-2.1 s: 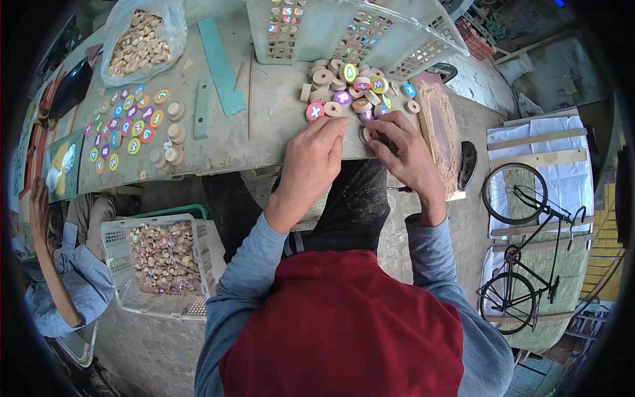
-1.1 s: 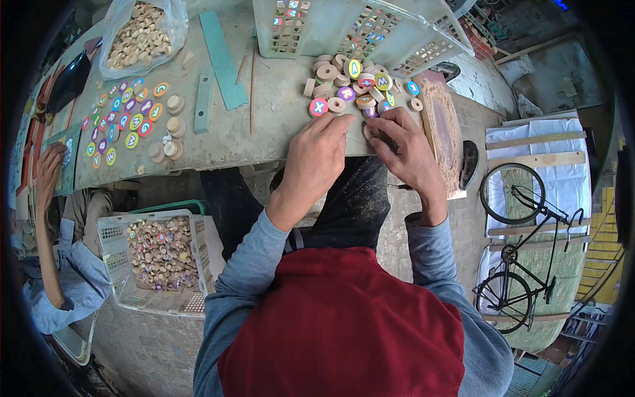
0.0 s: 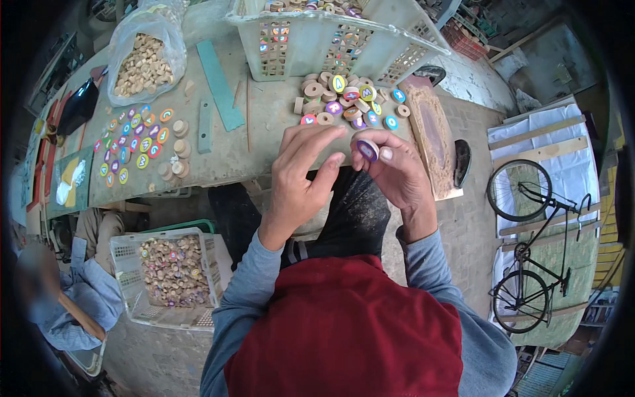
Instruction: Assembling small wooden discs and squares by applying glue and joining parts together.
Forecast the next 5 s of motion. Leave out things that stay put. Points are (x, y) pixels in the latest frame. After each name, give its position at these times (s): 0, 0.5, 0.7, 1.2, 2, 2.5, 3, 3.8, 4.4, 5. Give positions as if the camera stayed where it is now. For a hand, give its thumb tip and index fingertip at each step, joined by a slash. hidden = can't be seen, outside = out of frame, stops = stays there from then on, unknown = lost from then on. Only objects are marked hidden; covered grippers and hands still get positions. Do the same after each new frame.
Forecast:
wooden disc with a purple face: (367, 150) (331, 167) (315, 156) (323, 165) (336, 172) (324, 179) (313, 183) (293, 173) (262, 148) (264, 123)
left hand: (336, 154)/(341, 129) (322, 171)/(322, 133) (307, 163)/(297, 122) (312, 172)/(301, 137) (327, 182)/(283, 124) (313, 186)/(293, 137) (298, 183)/(299, 140) (279, 178)/(286, 145) (250, 153)/(257, 130) (257, 128)/(251, 113)
right hand: (383, 151)/(359, 138) (352, 159)/(326, 160) (341, 170)/(335, 150) (333, 174)/(335, 157) (337, 180)/(343, 163) (330, 185)/(336, 172) (322, 205)/(309, 164) (334, 194)/(332, 159) (466, 143)/(473, 134) outside

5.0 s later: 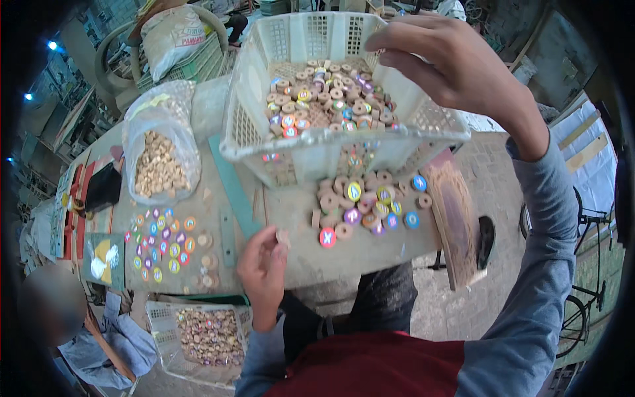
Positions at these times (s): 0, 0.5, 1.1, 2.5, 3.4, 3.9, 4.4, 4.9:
wooden disc with a purple face: (283, 239) (287, 261) (288, 266) (286, 262) (285, 267) stops
left hand: (276, 246)/(269, 229) (290, 271)/(273, 252) (291, 275)/(272, 254) (290, 271)/(272, 252) (289, 277)/(271, 256) (288, 279)/(272, 257) (286, 279)/(270, 257) (286, 282)/(268, 262)
right hand: (393, 55)/(380, 48) (311, 64)/(310, 62) (333, 77)/(325, 72) (317, 60)/(321, 59) (315, 77)/(307, 75) (316, 100)/(310, 103) (317, 137)/(317, 138) (320, 138)/(317, 137)

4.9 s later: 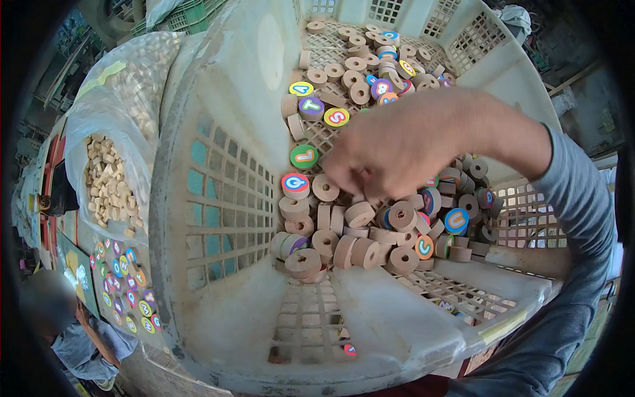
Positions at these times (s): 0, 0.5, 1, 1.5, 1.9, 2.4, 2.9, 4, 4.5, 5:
wooden disc with a purple face: (293, 379) (291, 379) (281, 382) (280, 331) (276, 332) (274, 331) (268, 335) (274, 339) (274, 334) (270, 334)
plain wooden disc with a hole: (359, 213) (349, 155) (455, 110) (578, 312) (508, 309) (497, 300) (496, 291) (491, 319) (492, 315) (492, 311)
left hand: (293, 381)/(272, 363) (295, 395)/(273, 366) (294, 375)/(276, 356) (273, 342)/(261, 319) (269, 342)/(254, 319) (270, 341)/(250, 319) (265, 344)/(245, 323) (269, 349)/(251, 327) (268, 344)/(249, 323) (267, 344)/(248, 322)
right hand: (379, 187)/(371, 179) (362, 152)/(342, 149) (471, 81)/(401, 60) (569, 310)/(573, 271) (506, 311)/(509, 297) (498, 305)/(500, 289) (497, 296)/(498, 279) (494, 318)/(495, 304) (496, 315)/(496, 300) (496, 310)/(497, 295)

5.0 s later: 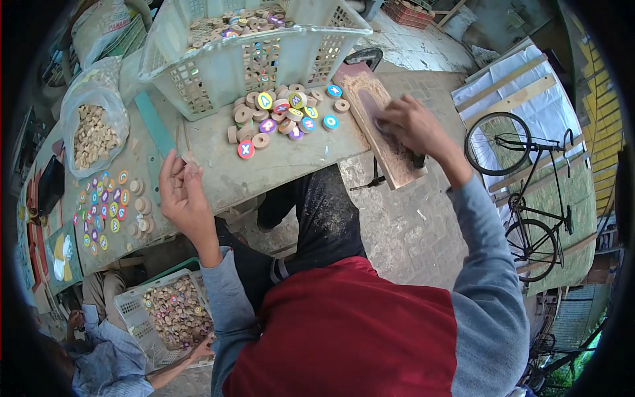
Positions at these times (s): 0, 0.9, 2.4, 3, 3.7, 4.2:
plain wooden disc with a hole: (381, 123) (395, 80) (352, 108) (376, 109) (368, 103) (379, 118)
right hand: (386, 123)/(378, 112) (413, 81)/(388, 70) (359, 112)/(352, 103) (384, 111)/(377, 103) (377, 112)/(372, 103) (385, 121)/(377, 111)

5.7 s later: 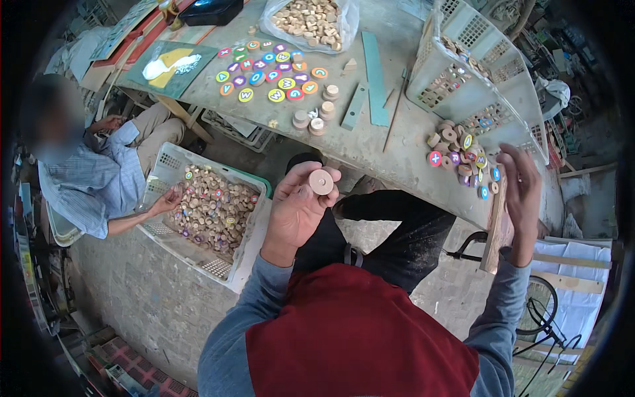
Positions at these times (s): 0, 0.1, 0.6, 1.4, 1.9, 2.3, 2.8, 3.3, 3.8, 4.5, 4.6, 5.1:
wooden disc with a purple face: (320, 182) (314, 182) (274, 187) (250, 191) (244, 190) (250, 189) (326, 167) (380, 176) (372, 176) (369, 168) stops
left hand: (302, 188)/(314, 160) (294, 190)/(309, 163) (260, 192)/(270, 169) (243, 200)/(245, 179) (237, 199)/(239, 179) (238, 197)/(242, 173) (302, 177)/(319, 143) (360, 179)/(376, 150) (353, 177)/(370, 151) (361, 179)/(359, 149) (364, 180)/(357, 151) (359, 181)/(355, 150)
right hand: (508, 160)/(506, 153) (478, 144)/(474, 132) (398, 104)/(397, 99) (209, 54)/(197, 48) (208, 52)/(201, 53) (222, 28)/(206, 28) (406, 171)/(375, 152) (425, 187)/(403, 174) (415, 185)/(394, 169) (407, 206)/(390, 168) (404, 207)/(389, 170) (419, 202)/(402, 170)

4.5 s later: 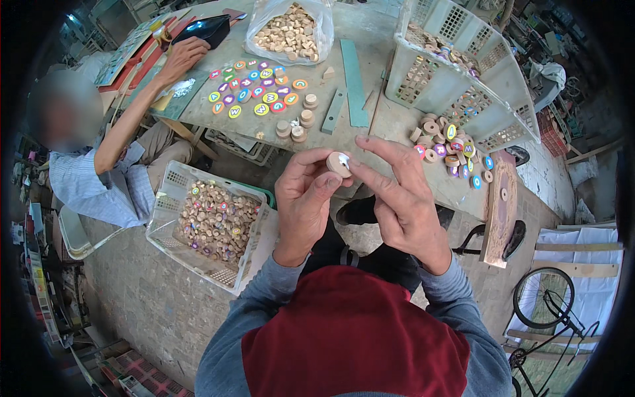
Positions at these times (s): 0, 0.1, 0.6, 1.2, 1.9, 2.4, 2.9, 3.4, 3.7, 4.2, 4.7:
wooden disc with a purple face: (339, 165) (339, 165) (338, 166) (344, 168) (348, 172) (344, 176) (350, 178) (350, 179) stops
left hand: (332, 176)/(330, 149) (335, 176)/(328, 150) (328, 177)/(325, 150) (329, 177)/(335, 150) (351, 189)/(333, 160) (352, 193)/(330, 167) (356, 195)/(335, 170) (356, 196)/(336, 168) (356, 196)/(337, 170) (357, 194)/(340, 169) (353, 195)/(343, 166)
right hand: (382, 198)/(355, 162) (380, 200)/(355, 164) (394, 194)/(367, 163) (392, 199)/(367, 174) (383, 214)/(357, 177) (382, 219)/(358, 178) (384, 214)/(357, 169) (388, 218)/(366, 183) (378, 212)/(364, 179) (374, 217)/(368, 181) (369, 219)/(362, 170)

